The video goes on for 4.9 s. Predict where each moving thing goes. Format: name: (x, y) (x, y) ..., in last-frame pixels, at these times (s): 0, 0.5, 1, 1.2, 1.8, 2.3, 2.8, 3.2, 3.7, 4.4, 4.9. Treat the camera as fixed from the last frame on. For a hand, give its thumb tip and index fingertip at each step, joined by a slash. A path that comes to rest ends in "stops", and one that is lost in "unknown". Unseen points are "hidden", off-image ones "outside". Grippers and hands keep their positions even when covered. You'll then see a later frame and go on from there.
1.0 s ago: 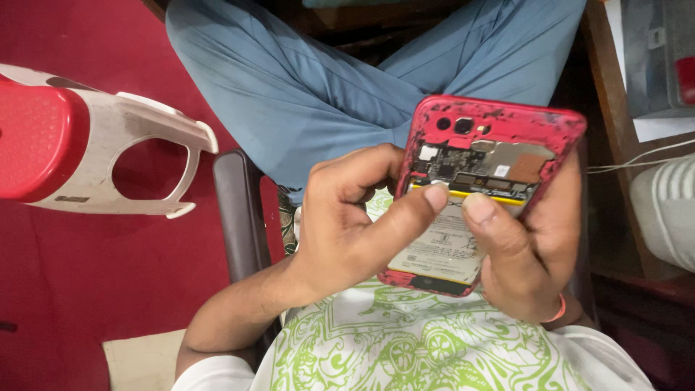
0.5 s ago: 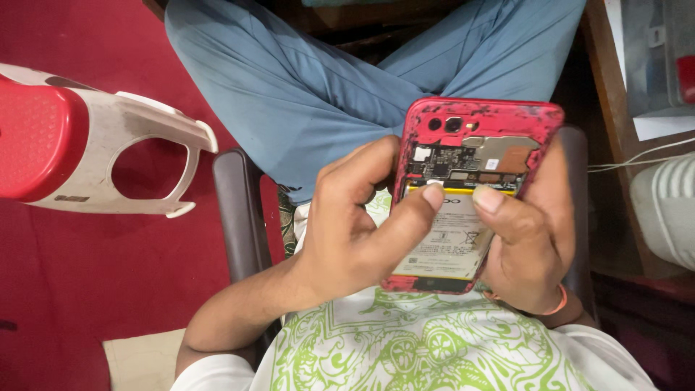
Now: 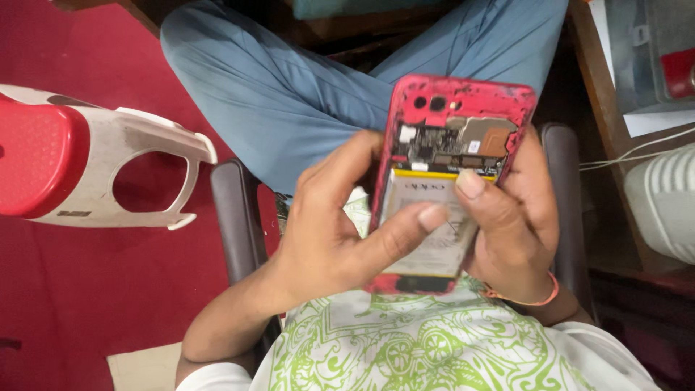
red smartphone with exposed battery: (440, 187) (436, 168) (442, 173) (444, 174) (436, 179) (431, 180) (423, 176) (393, 131) (442, 91) (441, 82) (433, 56)
left hand: (434, 216)/(416, 167) (423, 184)/(400, 170) (425, 193)/(408, 180) (427, 193)/(410, 184) (416, 187)/(403, 181) (408, 184)/(408, 177) (395, 181)/(394, 184) (361, 149)/(374, 140) (397, 183)/(410, 130) (410, 203)/(406, 123) (400, 159)/(397, 93)
right hand: (475, 183)/(468, 123) (479, 174)/(468, 108) (505, 172)/(468, 115) (505, 173)/(469, 113) (491, 192)/(468, 112) (483, 201)/(463, 108) (452, 225)/(429, 158) (421, 238)/(394, 194) (484, 192)/(426, 131) (471, 171)/(427, 133) (460, 146)/(420, 116)

